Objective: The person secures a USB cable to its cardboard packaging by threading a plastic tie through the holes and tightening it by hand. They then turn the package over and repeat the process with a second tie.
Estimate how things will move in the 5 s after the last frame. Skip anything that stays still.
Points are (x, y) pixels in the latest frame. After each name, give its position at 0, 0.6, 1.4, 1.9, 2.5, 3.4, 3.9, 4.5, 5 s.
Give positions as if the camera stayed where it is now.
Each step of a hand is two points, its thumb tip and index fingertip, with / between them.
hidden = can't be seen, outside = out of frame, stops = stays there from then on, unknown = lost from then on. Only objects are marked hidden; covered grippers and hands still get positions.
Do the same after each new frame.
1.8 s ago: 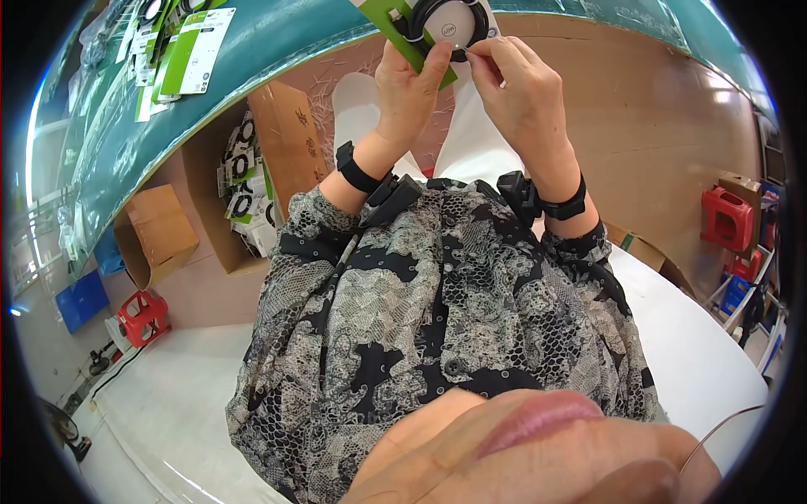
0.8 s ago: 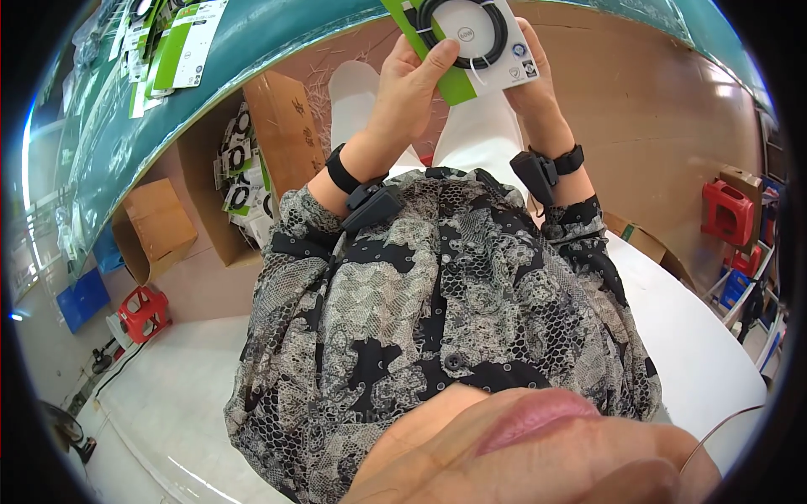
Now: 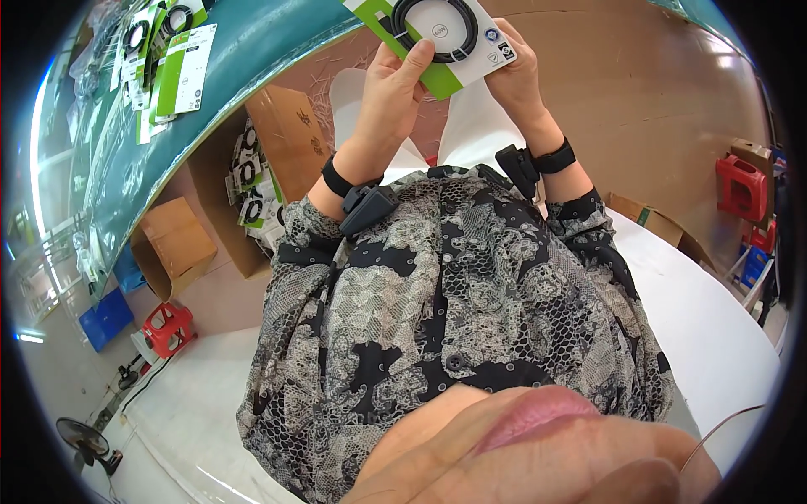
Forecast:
green and white card with black cable attached: (432, 30) (437, 33) outside outside outside hidden hidden hidden hidden
green and white packaging card: (185, 71) (185, 71) (185, 71) (185, 71) (239, 44) (343, 16) (371, 18) (379, 23) (380, 29)
coiled black USB cable: hidden hidden hidden hidden outside outside (376, 12) (382, 10) (387, 18)
left hand: (422, 41)/(425, 25) (424, 47)/(432, 35) (381, 21)/(386, 10) outside outside (341, 65)/(333, 34) (385, 73)/(386, 63) (377, 30)/(382, 27) (391, 36)/(399, 30)
right hand: (474, 49)/(470, 33) (451, 60)/(458, 31) outside outside outside outside (399, 30)/(392, 21) (414, 22)/(400, 12) (425, 33)/(410, 24)

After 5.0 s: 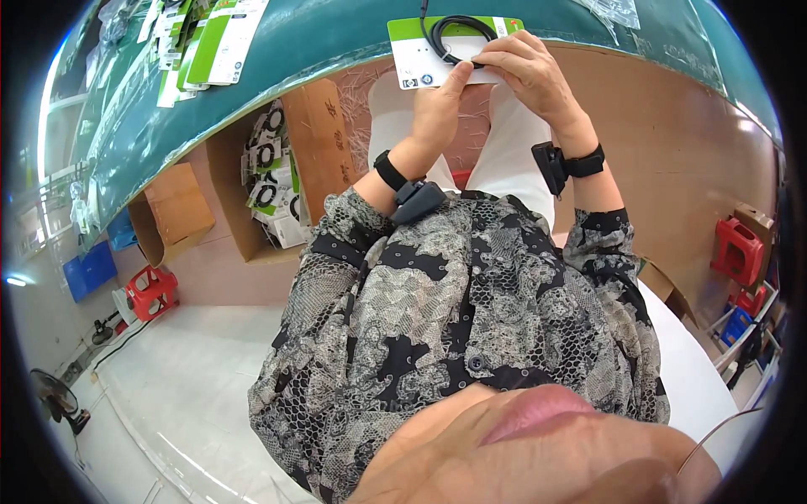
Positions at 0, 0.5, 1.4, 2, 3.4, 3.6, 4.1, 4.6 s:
green and white packaging card: (454, 52) (458, 61) (462, 68) (461, 71) (478, 73) (486, 72) (473, 46) (481, 36)
coiled black USB cable: (462, 40) (455, 51) (457, 55) (455, 56) (467, 64) (474, 62) (449, 38) (459, 28)
left hand: (462, 60)/(469, 55) (450, 64)/(453, 60) (449, 64)/(456, 62) (459, 71)/(465, 68) (463, 75)/(471, 74) (466, 74)/(474, 73) (449, 51)/(452, 47) (458, 39)/(460, 37)
right hand: (494, 66)/(483, 54) (504, 73)/(496, 54) (499, 62)/(491, 56) (498, 70)/(492, 66) (505, 95)/(485, 79) (514, 94)/(486, 81) (598, 6)/(598, 3) outside

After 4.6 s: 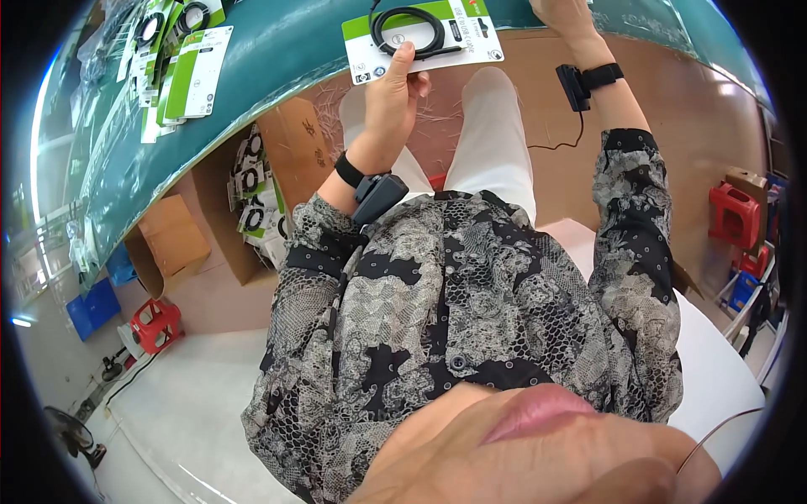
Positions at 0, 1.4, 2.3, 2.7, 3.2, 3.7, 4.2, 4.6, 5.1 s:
green and white packaging card: (422, 38) (411, 0) (447, 6) (446, 8) (448, 10) (454, 12) (466, 20) (458, 22) (452, 27)
coiled black USB cable: (407, 33) outside (416, 3) (415, 3) (415, 4) (421, 4) (434, 12) (444, 15) (446, 19)
white plastic zip tie: hidden (509, 41) (450, 42) (451, 42) (450, 43) (463, 51) (459, 65) (455, 79) (462, 67)
left hand: (407, 44)/(410, 42) (400, 13)/(398, 19) (398, 11)/(423, 14) (398, 13)/(425, 15) (398, 14)/(424, 17) (416, 20)/(439, 18) (433, 32)/(448, 26) (440, 39)/(444, 28) (450, 44)/(449, 33)
right hand: outside (535, 21)/(532, 14) (463, 42)/(462, 34) (462, 43)/(461, 35) (462, 46)/(460, 36) (467, 42)/(468, 25) (480, 48)/(490, 27) (484, 70)/(477, 65) (477, 69)/(479, 69)

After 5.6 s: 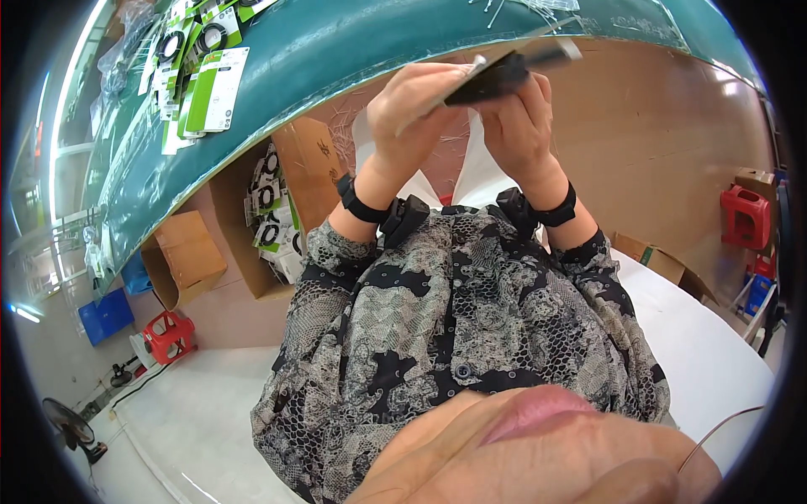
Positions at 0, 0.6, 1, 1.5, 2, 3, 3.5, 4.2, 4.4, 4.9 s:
green and white packaging card: (485, 86) (516, 108) (510, 90) (525, 114) (528, 121) (444, 26) (453, 53) (442, 55) stops
coiled black USB cable: (487, 81) (574, 150) (533, 141) hidden hidden (455, 62) (449, 55) (451, 57) (453, 58) (446, 57)
white plastic zip tie: (479, 62) (478, 52) (472, 42) (484, 64) (491, 71) (473, 100) (479, 78) (467, 74) stops
left hand: (460, 89)/(451, 71) (477, 109)/(480, 76) (488, 106)/(472, 65) (492, 128)/(476, 84) (493, 127)/(483, 88) (449, 63)/(439, 48) (454, 75)/(446, 62) (445, 72)/(437, 66) (445, 74)/(433, 66) (440, 73)/(432, 59)
right hand: (474, 99)/(476, 92) (470, 121)/(484, 93) (488, 107)/(475, 78) (443, 166)/(432, 144) (449, 167)/(437, 146) (488, 123)/(480, 122) (479, 56)/(478, 55) (477, 75)/(478, 67) stops

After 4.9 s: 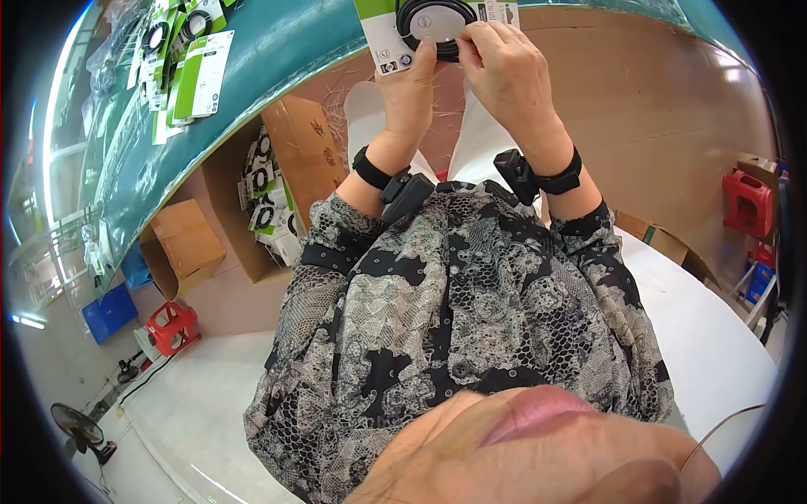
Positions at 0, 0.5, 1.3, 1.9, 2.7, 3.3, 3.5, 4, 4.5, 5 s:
green and white packaging card: (436, 25) (431, 27) (439, 26) (438, 35) (438, 38) (443, 38) (435, 37) (430, 41) (444, 46) (475, 60)
coiled black USB cable: (436, 25) (432, 26) (435, 27) (435, 36) (439, 38) (451, 41) (439, 38) (425, 40) (420, 45) (451, 58)
white plastic zip tie: (455, 40) (455, 42) (450, 63) (454, 47) (455, 52) (455, 56) (447, 56) (449, 66) (441, 69) (471, 82)
left hand: (430, 41)/(421, 28) (428, 42)/(420, 31) (431, 41)/(424, 37) (431, 48)/(427, 37) (432, 52)/(423, 39) (442, 58)/(435, 54) (440, 55)/(433, 51) (420, 54)/(421, 41) (418, 58)/(430, 48) (441, 75)/(455, 66)
right hand: (467, 41)/(470, 37) (464, 45)/(470, 43) (459, 64)/(464, 62) (465, 49)/(468, 45) unknown

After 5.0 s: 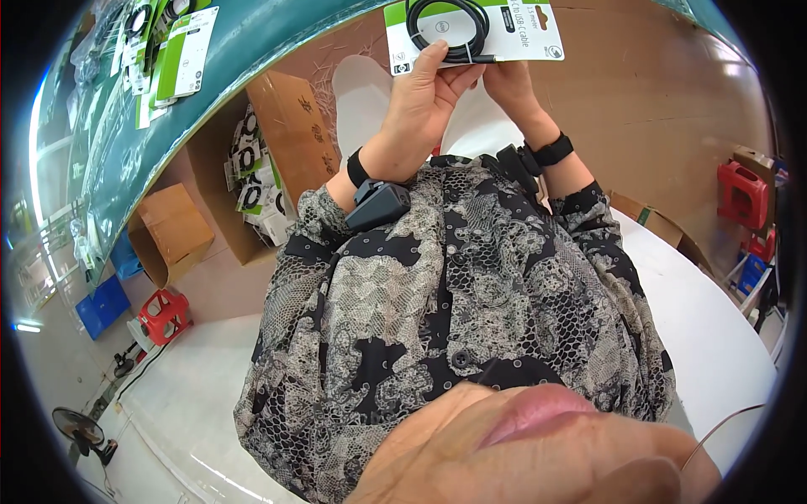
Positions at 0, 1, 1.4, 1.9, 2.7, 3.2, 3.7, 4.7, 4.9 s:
green and white packaging card: (473, 31) (454, 40) (456, 34) (465, 46) (466, 58) (468, 59) (442, 33) (445, 90) (448, 77)
coiled black USB cable: (448, 28) (457, 42) (467, 36) (454, 36) (457, 49) (454, 50) (445, 28) (447, 81) (447, 67)
white plastic zip tie: (468, 53) (468, 73) (471, 60) (457, 63) (459, 77) (450, 79) (456, 55) hidden hidden
left hand: (437, 45)/(451, 35) (415, 40)/(447, 37) (434, 47)/(454, 38) (443, 58)/(452, 47) (442, 68)/(454, 58) (432, 66)/(447, 58) (422, 59)/(438, 46) (412, 92)/(430, 70) (425, 87)/(439, 66)
right hand: (472, 51)/(475, 35) (494, 79)/(473, 65) (490, 72)/(475, 59) (533, 59)/(537, 43) (485, 69)/(480, 52) (464, 72)/(467, 51) (489, 57)/(470, 50) (501, 107)/(488, 95) (485, 93)/(478, 76)

